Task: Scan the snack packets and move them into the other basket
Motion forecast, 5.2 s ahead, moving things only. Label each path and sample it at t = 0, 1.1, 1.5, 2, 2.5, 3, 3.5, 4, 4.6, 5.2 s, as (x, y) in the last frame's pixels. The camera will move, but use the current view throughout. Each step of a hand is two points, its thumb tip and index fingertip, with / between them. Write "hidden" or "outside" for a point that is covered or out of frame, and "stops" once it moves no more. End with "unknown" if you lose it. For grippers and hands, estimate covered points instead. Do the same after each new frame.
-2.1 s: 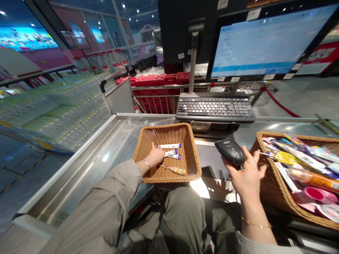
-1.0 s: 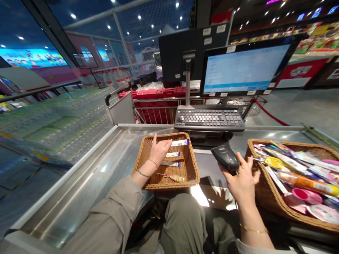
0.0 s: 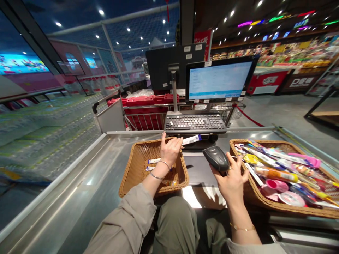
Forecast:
black handheld barcode scanner: (216, 158) (216, 158) (216, 159) (215, 159) (217, 159) (226, 160) (236, 161) (250, 163) (276, 167) (318, 179)
white stick snack packet with blue ends: (190, 140) (197, 139) (198, 139) (198, 139) (199, 139) (207, 138) (216, 137) (233, 136) (260, 138) (288, 144)
left hand: (183, 145)/(184, 139) (191, 145)/(192, 139) (191, 145)/(192, 139) (192, 145)/(192, 139) (193, 145)/(194, 139) (198, 145)/(199, 138) (207, 145)/(208, 138) (222, 145)/(221, 138) (242, 145)/(242, 139) (261, 148)/(264, 144)
right hand: (214, 166)/(217, 162) (214, 167)/(217, 165) (214, 167)/(217, 165) (215, 168)/(217, 166) (216, 167)/(218, 167) (225, 168)/(227, 165) (233, 168)/(237, 165) (244, 168)/(256, 161) (262, 168)/(290, 167) (294, 175)/(329, 183)

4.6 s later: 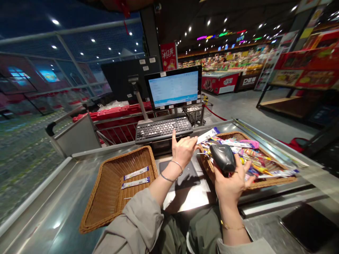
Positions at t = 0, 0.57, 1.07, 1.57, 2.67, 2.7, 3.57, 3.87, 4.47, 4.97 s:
black handheld barcode scanner: (223, 158) (249, 161) (258, 163) (248, 160) (180, 158) (179, 158) (170, 162) stops
white stick snack packet with blue ends: (206, 136) (226, 137) (242, 142) (236, 142) hidden hidden hidden hidden hidden hidden
white stick snack packet with blue ends: (136, 183) (136, 183) (136, 183) (136, 183) (136, 183) (136, 183) (136, 183) (136, 183) (136, 182) (133, 173)
left hand: (199, 144)/(199, 139) (213, 144)/(215, 139) (230, 145)/(230, 138) (212, 145)/(211, 137) (143, 165)/(144, 158) (142, 165)/(142, 159) (136, 191)/(135, 184) (135, 191)/(135, 183) (135, 187)/(134, 182) (133, 176)/(133, 175)
right hand: (213, 162)/(232, 155) (234, 162)/(257, 162) (244, 163)/(265, 166) (233, 162)/(253, 163) (179, 166)/(181, 161) (177, 166)/(180, 161) (170, 168)/(173, 166) stops

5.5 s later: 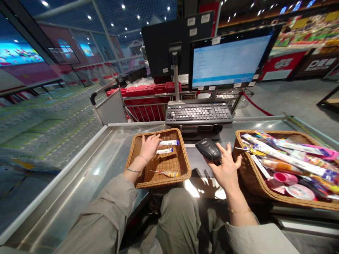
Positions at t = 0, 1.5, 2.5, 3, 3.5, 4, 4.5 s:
black handheld barcode scanner: (209, 150) (214, 149) (216, 149) (216, 149) (222, 150) (233, 150) (245, 151)
white stick snack packet with blue ends: (168, 143) (196, 133) (201, 132) (202, 132) (207, 131) (217, 130) (230, 128)
left hand: (160, 145)/(162, 142) (184, 138)/(185, 134) (189, 137)/(190, 133) (190, 137)/(191, 132) (192, 137)/(193, 132) (199, 136)/(200, 131) (209, 135)/(209, 130)
right hand: (209, 157)/(210, 154) (214, 159)/(215, 155) (215, 158)/(217, 155) (217, 159)/(218, 156) (222, 158)/(224, 158) (231, 158)/(234, 156) (239, 158)/(244, 155)

